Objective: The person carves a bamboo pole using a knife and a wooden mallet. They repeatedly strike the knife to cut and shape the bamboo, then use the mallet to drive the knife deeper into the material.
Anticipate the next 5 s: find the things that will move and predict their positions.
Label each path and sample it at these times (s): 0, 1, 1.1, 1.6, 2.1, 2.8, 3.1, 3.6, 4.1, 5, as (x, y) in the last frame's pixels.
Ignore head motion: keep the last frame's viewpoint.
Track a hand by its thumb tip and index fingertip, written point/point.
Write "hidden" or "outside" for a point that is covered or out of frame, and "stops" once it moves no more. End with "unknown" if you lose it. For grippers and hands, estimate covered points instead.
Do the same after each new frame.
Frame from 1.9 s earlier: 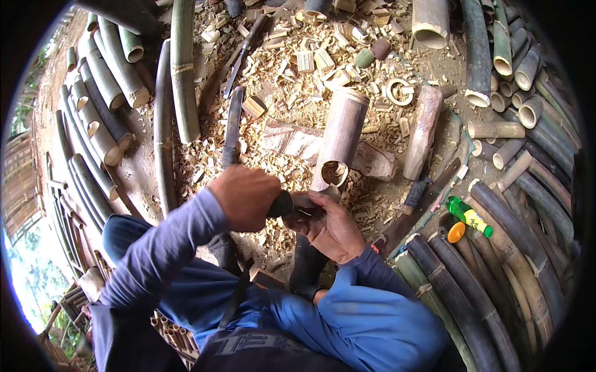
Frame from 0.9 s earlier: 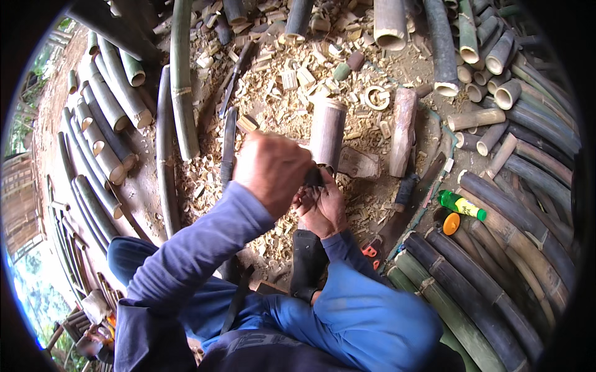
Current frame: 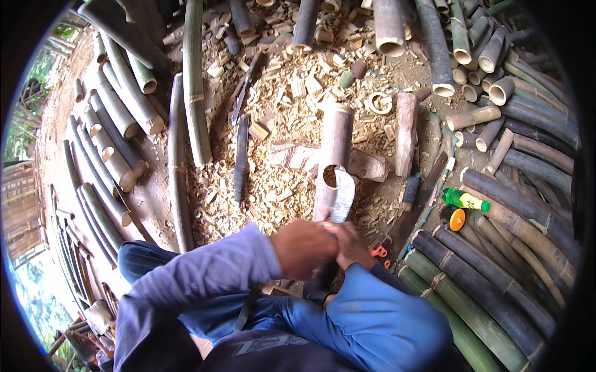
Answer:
curved carving knife with wrapped wooden handle: (337, 216) (371, 185) (367, 183) (340, 172) (355, 207) (334, 228) (363, 227) (366, 211) (368, 211) (350, 199)
long dark bamboo pole: (177, 167) (177, 167) (177, 167) (177, 167) (177, 167) (177, 167) (178, 166) (162, 146) (375, 164) (313, 146)
left hand: (321, 259)/(332, 242) (382, 210)/(413, 180) (387, 200)/(416, 161) (382, 176)/(359, 114) (367, 236)/(391, 201) (352, 225)/(385, 194) (202, 157)/(173, 146) (174, 176)/(167, 159) (391, 209)/(427, 144) (345, 217)/(369, 179)
right hand: (325, 219)/(317, 213) (379, 185)/(383, 176) (383, 181)/(388, 165) (375, 167)/(369, 153) (364, 223)/(360, 204) (352, 201)/(345, 192) (363, 200)/(361, 206) (360, 207)/(364, 206) (363, 206)/(370, 207) (337, 206)/(355, 196)

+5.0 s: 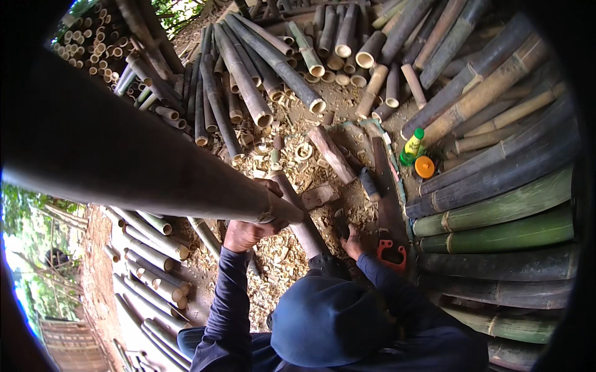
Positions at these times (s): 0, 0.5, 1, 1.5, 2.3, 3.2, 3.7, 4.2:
curved carving knife with wrapped wooden handle: (344, 228) (351, 226) (361, 231) (308, 221) (359, 224) (351, 235) stops
long dark bamboo pole: (237, 200) (184, 191) (229, 261) (229, 256) stops
metal chisel with wooden handle: (222, 199) (222, 199) (222, 199) (222, 199) (222, 199) (211, 170) (314, 199) (325, 213)
wooden club mallet: (332, 154) (332, 154) (332, 154) (332, 154) (332, 154) (333, 152) (376, 203) (398, 199)
left hand: (286, 226)/(275, 195) (195, 183)/(178, 180) (239, 268)/(217, 262) (342, 224)/(313, 179) (258, 254)/(245, 251) (206, 161)/(207, 156) (326, 193)/(325, 186) (348, 211)/(342, 205)
right hand: (338, 239)/(348, 224) (342, 239)/(354, 223) (345, 237)/(351, 226) (350, 222)/(337, 211) (357, 227)/(363, 213) (340, 169)/(348, 150) (377, 224)/(377, 215) (397, 230)/(406, 208)

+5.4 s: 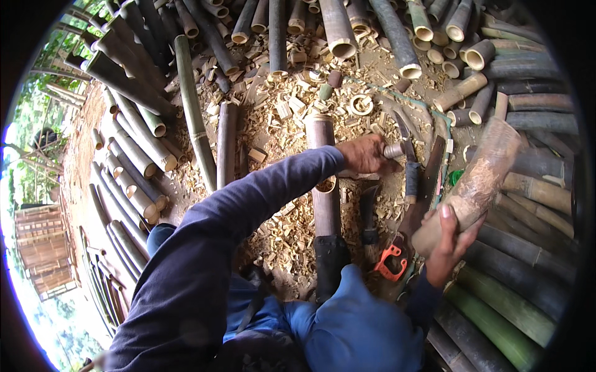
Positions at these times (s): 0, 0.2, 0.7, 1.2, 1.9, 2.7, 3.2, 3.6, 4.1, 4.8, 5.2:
long dark bamboo pole: (226, 172) (226, 172) (226, 172) (226, 172) (226, 172) (226, 172) (226, 172) (227, 193) (216, 150) (365, 131) (382, 135)
metal chisel with wooden handle: (368, 155) (350, 162) (248, 180) (249, 190) (250, 204) hidden hidden (239, 297) stops
wooden club mallet: (470, 186) (401, 161) (366, 163) (223, 181) (212, 175) (233, 200) (248, 173) (386, 214) (402, 194) hidden hidden
left hand: (389, 166)/(388, 163) (376, 171)/(376, 166) (249, 148)/(264, 148) (288, 152)/(290, 144) (291, 179)/(296, 187) (307, 174)/(310, 162) (289, 160)/(290, 153) (237, 205)/(217, 205) (231, 169)/(237, 152) (369, 209)/(380, 128) (363, 218)/(380, 148)
right hand: (439, 207)/(464, 190) (396, 206)/(432, 166) (378, 218)/(409, 149) (289, 186)/(215, 149) (282, 206)/(225, 134) (302, 204)/(234, 162) (310, 204)/(264, 135) (378, 233)/(399, 202) (405, 236)/(428, 213) unknown

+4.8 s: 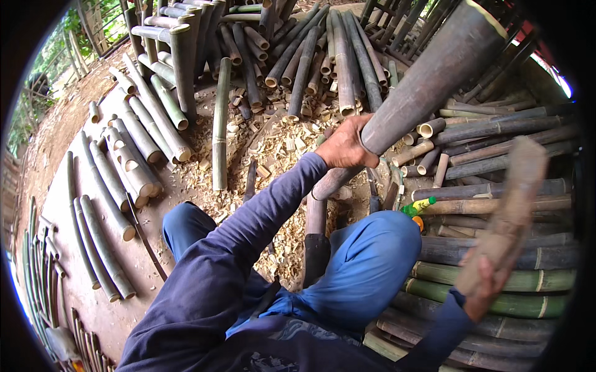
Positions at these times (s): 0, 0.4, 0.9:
long dark bamboo pole: (374, 138) (376, 147) (370, 154)
left hand: (380, 161)/(384, 133) (372, 175)/(380, 145) (281, 122)/(282, 114)
right hand: (476, 254)/(504, 228) (538, 168)/(560, 119) unknown

